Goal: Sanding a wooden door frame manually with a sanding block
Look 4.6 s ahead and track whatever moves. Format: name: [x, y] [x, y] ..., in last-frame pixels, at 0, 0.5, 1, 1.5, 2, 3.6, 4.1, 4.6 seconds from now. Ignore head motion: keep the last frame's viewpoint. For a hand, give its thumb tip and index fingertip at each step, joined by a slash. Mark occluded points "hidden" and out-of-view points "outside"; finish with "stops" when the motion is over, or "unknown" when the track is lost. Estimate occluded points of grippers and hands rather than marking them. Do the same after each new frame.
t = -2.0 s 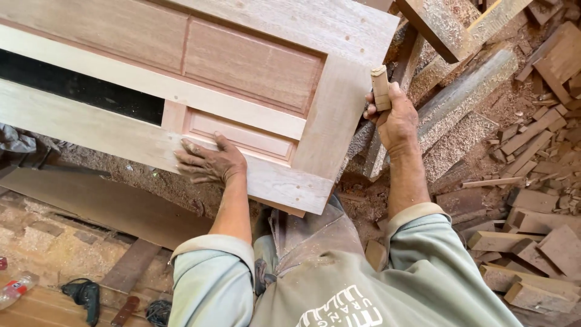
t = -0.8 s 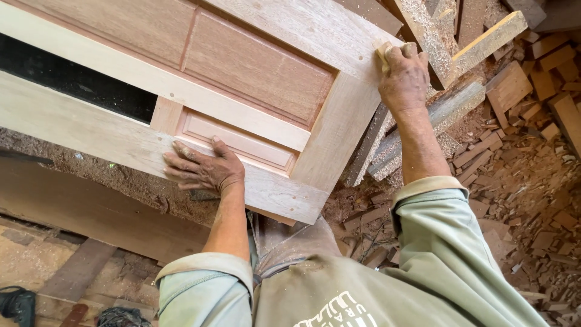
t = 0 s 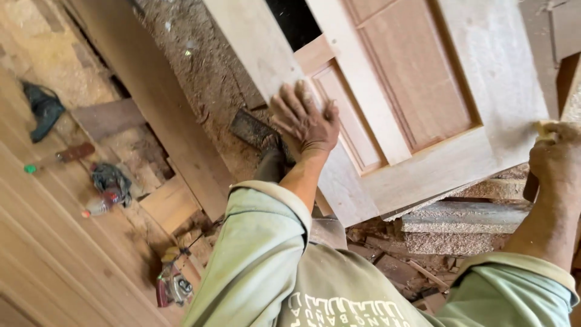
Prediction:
small wooden sanding block: [546, 131] [445, 163] [382, 175] [369, 198] [372, 195] [343, 58] [325, 47] [316, 44]
left hand: [333, 103]/[297, 84] [333, 101]/[295, 84] [333, 103]/[302, 82] [265, 149]/[259, 125] [166, 183]/[164, 182] [231, 34]/[236, 39] [257, 54]/[265, 58] [266, 51]/[270, 55]
right hand: [552, 137]/[545, 129] [449, 164]/[452, 146] [393, 177]/[390, 168] [377, 201]/[376, 190] [379, 199]/[379, 188] [349, 66]/[343, 51] [333, 53]/[326, 43] [323, 44]/[317, 45]

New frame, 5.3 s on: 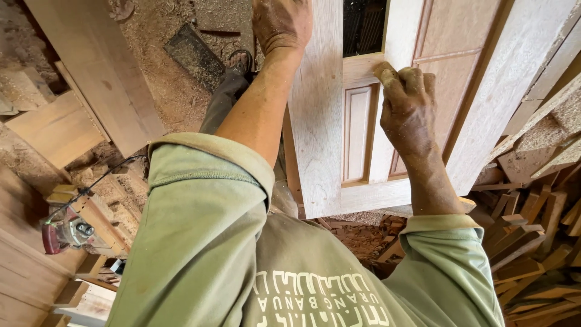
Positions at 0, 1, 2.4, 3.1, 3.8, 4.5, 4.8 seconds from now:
small wooden sanding block: [385, 73] [393, 67] [362, 87] [344, 108] outside hidden hidden
left hand: outside/[291, 3] outside outside outside outside unknown
right hand: [399, 89]/[384, 72] [392, 76]/[392, 77] [372, 94]/[371, 78] [346, 116]/[360, 95] outside unknown

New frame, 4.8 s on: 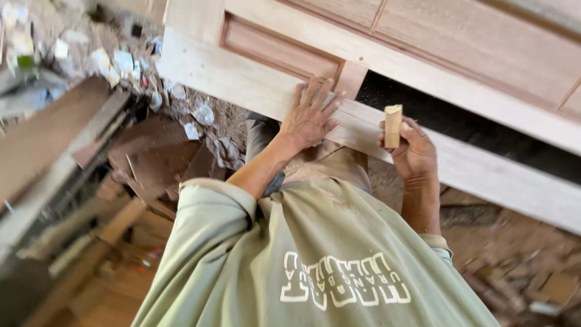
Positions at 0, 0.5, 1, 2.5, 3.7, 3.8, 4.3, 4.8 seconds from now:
small wooden sanding block: [392, 126] [341, 140] [335, 128] [361, 89] [354, 88] [354, 85] [354, 81] [357, 80]
left hand: [342, 122]/[347, 94] [327, 121]/[341, 96] [303, 100]/[317, 86] [297, 88]/[279, 101] [297, 81]/[286, 91] stops
right hand: [406, 126]/[399, 117] [352, 142]/[350, 132] [344, 134]/[346, 125] [368, 89]/[355, 86] [366, 85]/[354, 90] [367, 83]/[355, 87] [366, 80]/[349, 85] [370, 78]/[352, 82]

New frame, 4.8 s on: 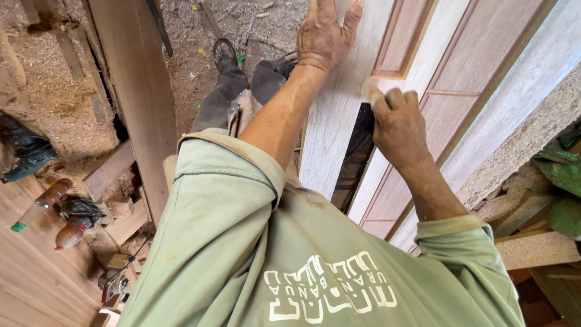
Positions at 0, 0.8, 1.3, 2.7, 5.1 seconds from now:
small wooden sanding block: [378, 97] [366, 101] [374, 109] [370, 70] hidden
left hand: [358, 3]/outside [356, 3]/outside [358, 4]/outside [339, 16]/outside unknown
right hand: [382, 109]/[376, 91] [374, 106]/[367, 99] [376, 114]/[373, 104] [378, 77]/[381, 58] unknown

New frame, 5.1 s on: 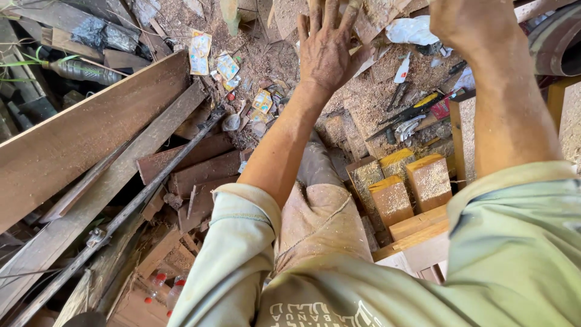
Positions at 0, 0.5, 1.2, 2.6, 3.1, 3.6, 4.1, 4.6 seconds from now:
small wooden sanding block: hidden [429, 126] [375, 311] [435, 295] [432, 290] [404, 293] [394, 286] [390, 288]
left hand: [371, 47]/[357, 1] [299, 165]/[281, 140] [280, 232]/[271, 224] [388, 280]/[385, 262] [388, 278]/[389, 269] stops
right hand: outside/[444, 25] [446, 136]/[428, 116] [376, 324]/[376, 301] [443, 297]/[438, 296] [438, 291]/[435, 292] [408, 295]/[405, 293] [406, 287]/[394, 289] [396, 290]/[388, 288]

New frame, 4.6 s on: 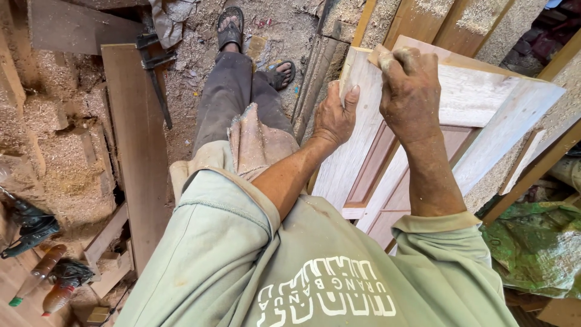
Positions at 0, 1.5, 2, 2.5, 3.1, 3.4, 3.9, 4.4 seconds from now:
small wooden sanding block: [379, 57] [366, 103] [367, 97] [364, 100] [424, 116] [424, 90] [420, 90] [415, 89]
left hand: [354, 89]/[343, 93] [334, 86]/[346, 83] [339, 84]/[346, 82] [338, 87]/[346, 89] [338, 89]/[343, 92] [342, 90]/[341, 101] [344, 91]/[328, 81] [345, 90]/[337, 99]
right hand: [385, 66]/[378, 53] [362, 113]/[366, 102] [368, 111]/[367, 104] [363, 116]/[361, 110] [418, 124]/[433, 108] [422, 100]/[432, 87] [422, 104]/[428, 90] [428, 108]/[409, 86]

